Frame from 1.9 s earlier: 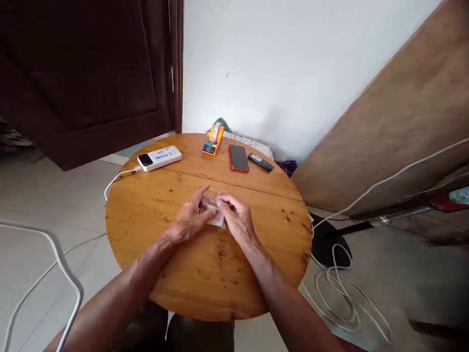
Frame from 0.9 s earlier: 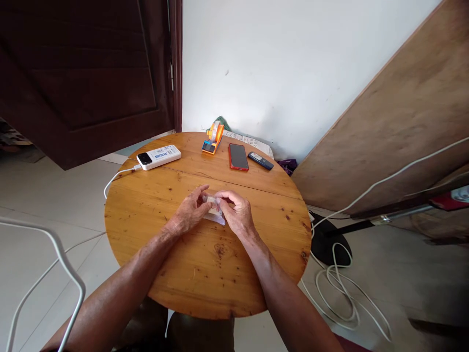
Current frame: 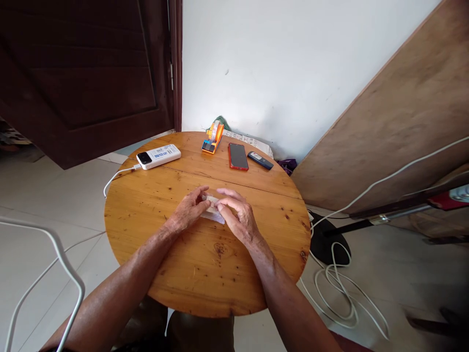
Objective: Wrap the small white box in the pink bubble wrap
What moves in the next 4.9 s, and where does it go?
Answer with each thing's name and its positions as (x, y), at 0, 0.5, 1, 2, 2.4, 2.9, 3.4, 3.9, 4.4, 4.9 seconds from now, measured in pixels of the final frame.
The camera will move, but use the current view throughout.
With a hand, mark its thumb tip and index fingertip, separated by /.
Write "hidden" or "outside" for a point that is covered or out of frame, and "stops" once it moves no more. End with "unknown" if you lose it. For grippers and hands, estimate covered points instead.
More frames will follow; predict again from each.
left hand: (211, 202)/(210, 188) (211, 202)/(210, 188) (196, 193)/(195, 183) (209, 202)/(205, 184) (202, 198)/(199, 184) (208, 202)/(207, 187) (208, 203)/(207, 190) (204, 198)/(201, 190) (205, 199)/(203, 191) (206, 202)/(206, 195)
right hand: (221, 204)/(215, 209) (225, 201)/(217, 201) (236, 194)/(232, 193) (219, 217)/(215, 193) (221, 211)/(217, 195) (219, 204)/(213, 205) (219, 207)/(216, 209) (217, 220)/(216, 190) (218, 218)/(212, 194) (217, 204)/(215, 203)

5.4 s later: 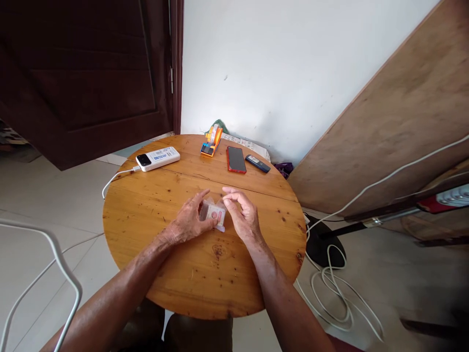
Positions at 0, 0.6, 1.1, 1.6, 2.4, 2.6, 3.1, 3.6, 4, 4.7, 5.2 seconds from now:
small white box with red print: (215, 215) (217, 218) (212, 241) (209, 234) (213, 227) (212, 222) (210, 222) (209, 218) (207, 216) stops
pink bubble wrap sheet: (213, 215) (217, 217) (216, 227) (211, 217) (219, 209) (218, 210) (216, 209) (212, 205) (210, 203) stops
left hand: (218, 220)/(211, 191) (219, 226)/(211, 190) (220, 215)/(219, 197) (209, 209)/(210, 200) (200, 196)/(204, 188) (208, 200)/(198, 183) (197, 202)/(196, 205) (187, 195)/(183, 191) (188, 195)/(185, 189) (195, 185)/(200, 180) (193, 187)/(199, 178)
right hand: (227, 198)/(224, 201) (226, 205)/(227, 187) (234, 195)/(234, 191) (224, 205)/(227, 190) (241, 192)/(237, 197) (234, 194)/(232, 195) (231, 200)/(230, 202) (237, 199)/(236, 194) (235, 199)/(232, 199) (235, 200)/(232, 198) (237, 200)/(236, 194)

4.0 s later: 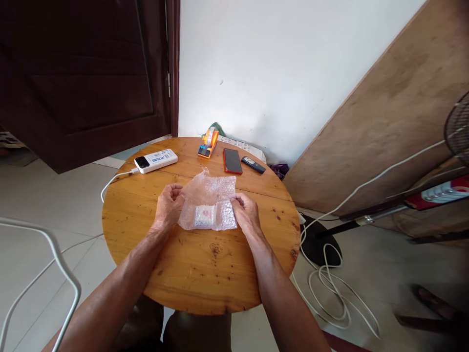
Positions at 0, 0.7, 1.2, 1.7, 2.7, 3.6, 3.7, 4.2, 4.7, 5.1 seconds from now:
pink bubble wrap sheet: (207, 202) (206, 203) (207, 202) (204, 206) (202, 224) stops
left hand: (186, 195)/(182, 189) (192, 186)/(198, 181) (190, 188)/(197, 179) (201, 248)/(206, 252) (218, 285)/(213, 296) (185, 239)/(186, 216) (186, 239)/(186, 216) (180, 226)/(181, 210) (182, 192)/(186, 192) (183, 194)/(187, 195)

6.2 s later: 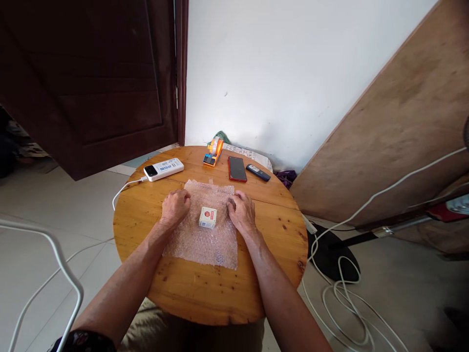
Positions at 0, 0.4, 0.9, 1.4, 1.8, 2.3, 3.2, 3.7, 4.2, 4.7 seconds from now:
small white box with red print: (208, 217) (208, 217) (208, 217) (208, 217) (209, 217) (255, 216) (262, 220) stops
left hand: (186, 200)/(190, 200) (185, 200)/(189, 200) (185, 199)/(189, 200) (187, 197)/(193, 193) (202, 210)/(208, 190) (211, 225)/(216, 212) (198, 217)/(205, 198) (198, 220)/(207, 203) (200, 220)/(206, 199) (221, 252)/(227, 230)
right hand: (230, 203)/(227, 200) (231, 205)/(228, 202) (232, 206)/(228, 204) (233, 208)/(229, 205) (211, 222)/(207, 204) (256, 222)/(254, 209) (220, 215)/(221, 209) (222, 210)/(223, 205) (221, 214)/(223, 207) (222, 212)/(221, 209)

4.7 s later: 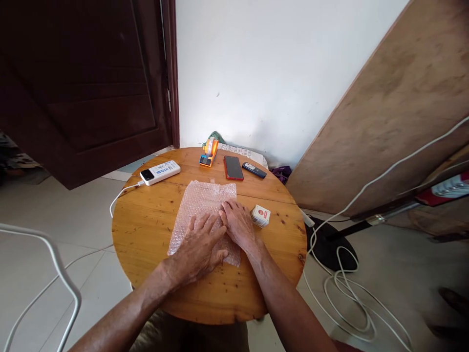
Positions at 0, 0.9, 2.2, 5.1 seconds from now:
small white box with red print: (260, 216) (234, 209) (209, 216) (209, 216)
left hand: (222, 250)/(226, 228) (202, 233)/(205, 221) (180, 231)/(186, 226) (172, 288)/(189, 266)
right hand: (221, 211)/(220, 208) (235, 214)/(235, 198) unknown

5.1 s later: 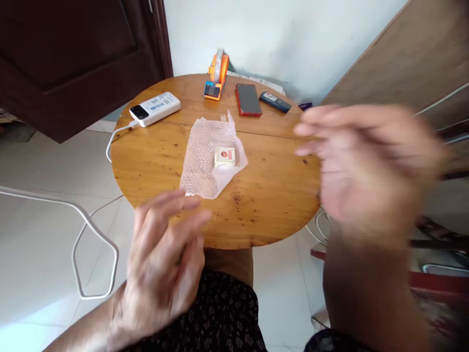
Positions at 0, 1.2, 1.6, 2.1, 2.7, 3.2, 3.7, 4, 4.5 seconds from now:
small white box with red print: (225, 157) (225, 157) (225, 157) (225, 158) (227, 158) (226, 158) (228, 162) (229, 168) (229, 171)
pink bubble wrap sheet: (212, 157) (212, 157) (212, 157) (224, 156) (225, 151) (226, 149) (233, 150) (234, 157) (233, 158)
left hand: (198, 227)/(215, 207) (213, 174)/(223, 151) (209, 176)/(224, 153) (212, 167)/(227, 148) (222, 163)/(225, 148) (215, 166)/(218, 153) (224, 159)/(224, 160) (225, 164)/(225, 166) (227, 163)/(226, 164)
right hand: (304, 137)/(291, 123) (241, 174)/(237, 160) (242, 198)/(235, 184) (246, 184)/(237, 188) (250, 172)/(243, 180) (248, 159)/(252, 170) (244, 166)/(249, 176) (247, 169)/(257, 180) (253, 170)/(258, 172)

